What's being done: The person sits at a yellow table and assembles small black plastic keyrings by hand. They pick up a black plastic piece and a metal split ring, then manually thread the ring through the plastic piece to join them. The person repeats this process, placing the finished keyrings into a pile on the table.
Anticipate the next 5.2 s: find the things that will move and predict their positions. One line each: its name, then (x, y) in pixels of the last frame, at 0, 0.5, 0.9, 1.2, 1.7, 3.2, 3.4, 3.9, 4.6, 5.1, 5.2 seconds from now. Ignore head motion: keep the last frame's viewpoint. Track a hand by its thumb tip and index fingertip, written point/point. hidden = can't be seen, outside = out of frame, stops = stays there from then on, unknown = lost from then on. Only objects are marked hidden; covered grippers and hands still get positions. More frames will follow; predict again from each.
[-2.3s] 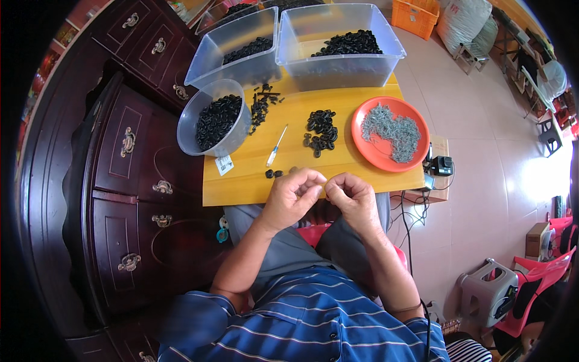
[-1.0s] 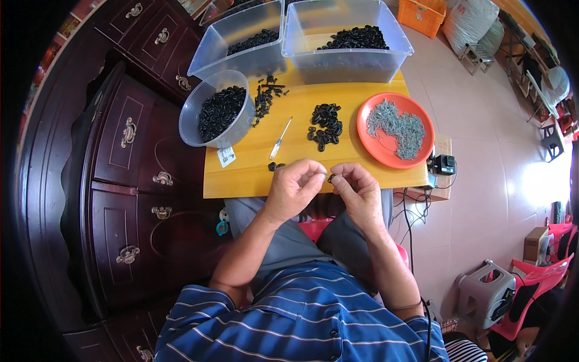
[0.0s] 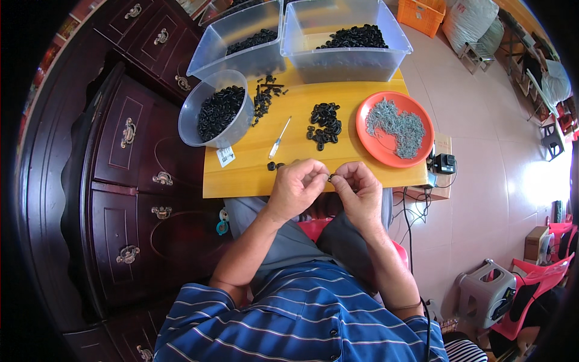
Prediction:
black oval plastic shell: hidden hidden hidden hidden hidden (332, 156) (332, 155) (328, 160) (322, 167) (323, 172) (324, 173)
left hand: (324, 175)/(325, 174) (324, 177)/(324, 176) (305, 146)/(306, 143) (317, 141)/(319, 133) (322, 142)/(326, 136) (333, 156)/(331, 152) (333, 159)/(330, 154) (333, 166)/(330, 158) (325, 177)/(326, 162) (325, 182)/(330, 166) (326, 182)/(329, 166)

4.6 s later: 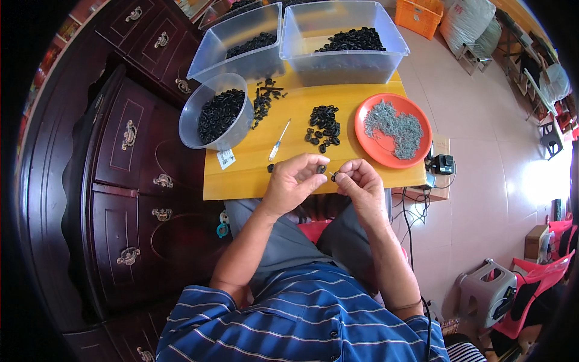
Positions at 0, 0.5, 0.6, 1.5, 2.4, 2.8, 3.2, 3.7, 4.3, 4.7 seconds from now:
black oval plastic shell: (321, 168) (322, 174) (323, 175) (332, 177) (338, 175) (341, 173) (338, 173) stops
left hand: (324, 179)/(325, 163) (324, 183)/(328, 167) (325, 184)/(328, 168) (335, 191)/(337, 168) (340, 181)/(341, 166) (342, 179)/(342, 163) (340, 180)/(339, 166) stops
right hand: (339, 174)/(343, 170) (335, 178)/(338, 174) (335, 178)/(338, 174) (339, 176)/(344, 172) (347, 170)/(351, 168) (349, 168)/(354, 167) (346, 171)/(352, 168) (344, 173)/(350, 170) stops

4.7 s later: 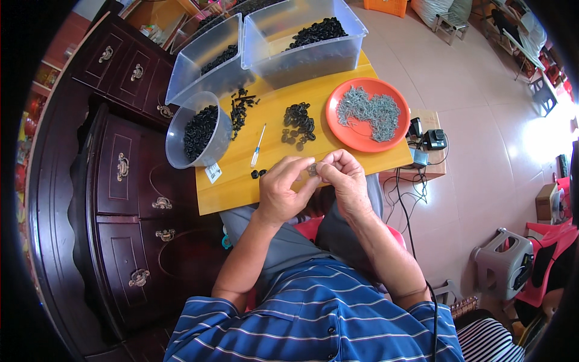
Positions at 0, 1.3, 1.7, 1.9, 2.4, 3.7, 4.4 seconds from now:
black oval plastic shell: (312, 169) (310, 171) (312, 169) (312, 170) (310, 178) (253, 170) (253, 170)
left hand: (316, 176)/(312, 162) (315, 175)/(311, 163) (319, 177)/(314, 157) (315, 175)/(312, 159) (309, 180)/(308, 170) (309, 157)/(302, 143) (308, 150)/(305, 137)
right hand: (320, 167)/(325, 164) (318, 166)/(324, 165) (319, 166)/(325, 162) (320, 166)/(325, 163) (316, 172)/(321, 170) (308, 192)/(309, 184) (307, 191)/(309, 183)

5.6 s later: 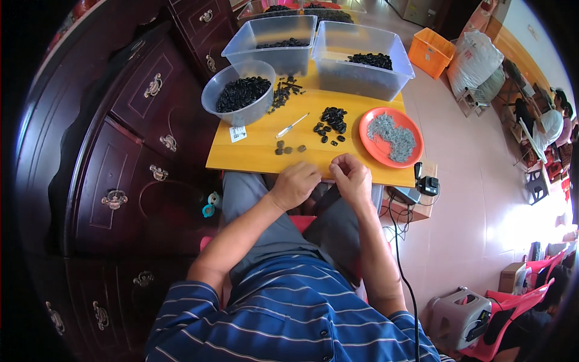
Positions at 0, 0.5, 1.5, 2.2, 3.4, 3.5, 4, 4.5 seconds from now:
left hand: (319, 180)/(317, 178) (310, 161)/(310, 163) (319, 181)/(322, 180) (313, 178)/(316, 178) (326, 186)/(327, 187) (325, 188)/(326, 188) (330, 202)/(329, 200) (318, 191)/(319, 192)
right hand: (334, 166)/(336, 166) (325, 165)/(325, 166) (327, 181)/(325, 181) (327, 182)/(323, 180) (332, 189)/(329, 185) (332, 189)/(330, 186) (346, 179)/(344, 175) (330, 188)/(327, 179)

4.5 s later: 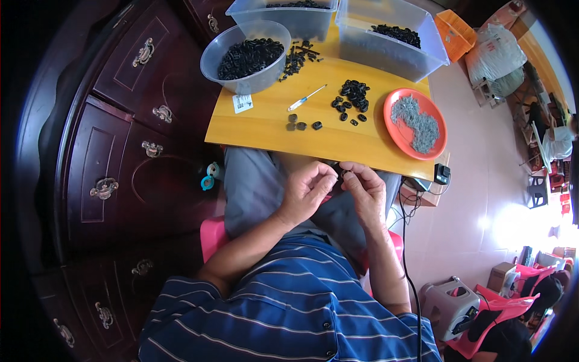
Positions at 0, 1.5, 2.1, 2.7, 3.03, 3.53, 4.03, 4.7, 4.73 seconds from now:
small black plastic insert: (342, 174) (344, 174) (354, 170) (353, 170) (354, 169) (367, 162) (349, 163) (344, 165) (344, 165)
black oval plastic shell: (343, 117) (343, 117) (343, 121) (344, 126) (349, 143) (358, 173) (335, 151) (339, 158) (339, 158)
left hand: (333, 178)/(334, 179) (340, 173)/(339, 174) (346, 134)/(344, 116) (340, 129)/(344, 119) (338, 137)/(339, 133) (352, 177)/(351, 171) (333, 159)/(336, 147) (335, 167)/(341, 153) (335, 168)/(342, 153)
right hand: (346, 175)/(343, 164) (348, 177)/(349, 171) (358, 172)/(359, 166) (357, 172)/(359, 166) (359, 171)/(360, 165) (374, 164)/(374, 159) (354, 163)/(355, 158) (348, 166)/(349, 161) (348, 166)/(349, 160)

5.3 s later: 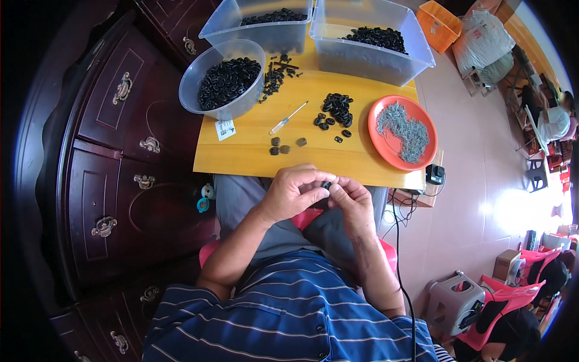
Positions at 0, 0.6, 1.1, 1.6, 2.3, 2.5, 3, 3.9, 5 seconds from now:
black oval plastic shell: (326, 186) (328, 186) (326, 187) (328, 190) (294, 199) hidden hidden hidden hidden
left hand: (327, 194)/(333, 179) (329, 192)/(331, 173) (328, 191)/(330, 177) (331, 200)/(332, 177) (310, 172)/(308, 137) (314, 181)/(312, 144) (317, 216)/(320, 190) (315, 158)/(287, 153) (275, 182)/(281, 152)
right hand: (332, 186)/(329, 180) (340, 182)/(330, 180) (339, 183)/(330, 184) (337, 183)/(328, 179) (308, 181)/(288, 184) (308, 177)/(289, 177) (310, 187)/(295, 181) (324, 167)/(295, 166) (336, 163)/(329, 158)

